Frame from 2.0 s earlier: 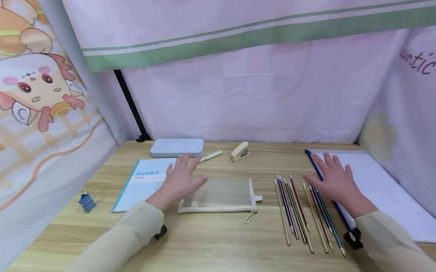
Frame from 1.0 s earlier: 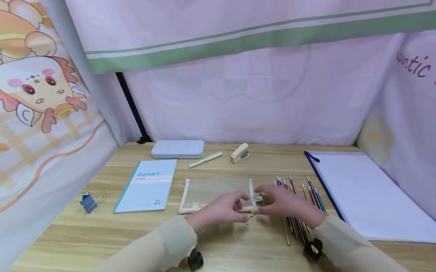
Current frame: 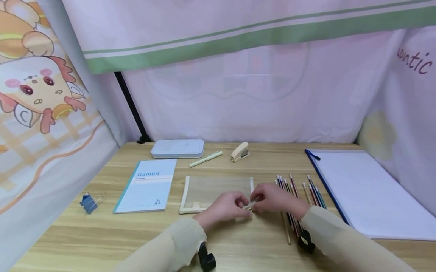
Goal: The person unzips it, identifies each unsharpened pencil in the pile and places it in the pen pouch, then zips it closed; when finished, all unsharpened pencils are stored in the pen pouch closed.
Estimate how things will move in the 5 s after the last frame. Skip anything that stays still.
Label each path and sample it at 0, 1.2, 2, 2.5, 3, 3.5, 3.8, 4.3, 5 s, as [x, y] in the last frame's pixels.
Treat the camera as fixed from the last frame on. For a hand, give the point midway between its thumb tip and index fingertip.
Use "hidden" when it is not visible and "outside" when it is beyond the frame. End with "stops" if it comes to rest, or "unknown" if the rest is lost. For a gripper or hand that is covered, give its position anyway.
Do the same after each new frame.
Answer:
left hand: [246, 210] [245, 206] [244, 206] [230, 207] unknown
right hand: [249, 204] [248, 199] [248, 200] [249, 200] [249, 200] [249, 201] [249, 201] [264, 186] [303, 204]

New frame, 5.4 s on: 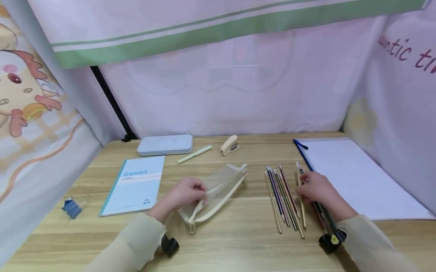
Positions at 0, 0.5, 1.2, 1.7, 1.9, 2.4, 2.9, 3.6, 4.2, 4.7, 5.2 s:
translucent mesh zipper pouch: [215, 194] [223, 194] [224, 192] [219, 193] [219, 193] [219, 193] [220, 193] [222, 195] [229, 194] stops
gold unsharpened pencil: [301, 196] [256, 173] hidden hidden hidden hidden hidden hidden hidden hidden hidden
gold unsharpened pencil: [292, 204] [292, 204] [292, 204] [292, 204] [292, 204] [295, 206] [294, 207] [277, 176] [236, 185] hidden hidden
red striped sharpened pencil: [290, 192] [290, 192] [290, 192] [290, 192] [290, 191] [299, 195] [292, 172] stops
left hand: [204, 196] [213, 196] [219, 189] [213, 189] [212, 190] [212, 191] [213, 191] [215, 192] [223, 191] [221, 191] [218, 192]
right hand: [295, 183] [252, 174] [224, 187] [276, 184] [282, 191] [285, 193] [286, 191] [272, 175] [230, 187] [264, 178] [280, 194]

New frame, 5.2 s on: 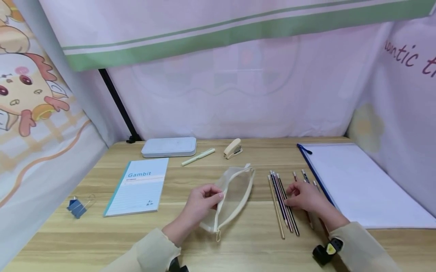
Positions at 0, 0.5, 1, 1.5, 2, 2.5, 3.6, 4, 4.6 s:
black unsharpened pencil: [288, 205] [292, 203] [271, 186] [245, 192] [237, 188] hidden hidden hidden hidden
maroon unsharpened pencil: [283, 202] [283, 202] [283, 202] [283, 202] [283, 202] [283, 202] [288, 205] [282, 192] [248, 194]
left hand: [220, 195] [220, 195] [222, 196] [228, 196] [227, 195] [224, 196] [222, 197] [223, 198] [229, 199]
right hand: [282, 198] [285, 196] [268, 184] [239, 193] [247, 189] [277, 186] [280, 195] [277, 184] [245, 190]

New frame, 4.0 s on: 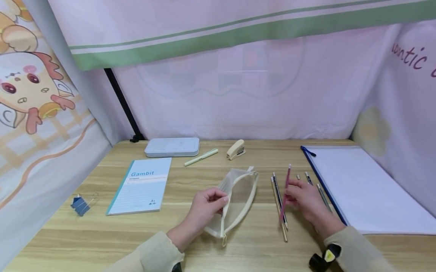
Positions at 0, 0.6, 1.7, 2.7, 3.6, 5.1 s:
maroon unsharpened pencil: [285, 194] [251, 196] hidden hidden hidden hidden
gold unsharpened pencil: [279, 209] [279, 209] [279, 209] [285, 208] [265, 192] [243, 197]
dark blue sharpened pencil: [281, 202] [281, 202] [281, 202] [294, 204] hidden [296, 204]
right hand: [280, 186] [248, 192] [269, 194] [275, 196] [263, 187] [243, 208]

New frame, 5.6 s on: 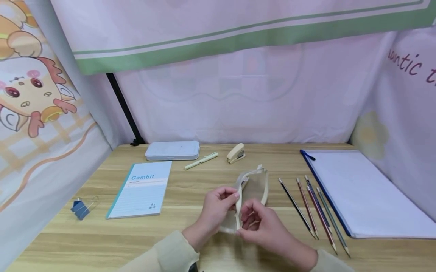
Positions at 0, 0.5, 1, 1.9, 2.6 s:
translucent mesh zipper pouch: [245, 196] [244, 193] [243, 189] [245, 198] [239, 203]
left hand: [236, 194] [233, 200] [235, 218] [229, 230] [199, 221]
right hand: [235, 224] [239, 224] [237, 218] [245, 218] [277, 190]

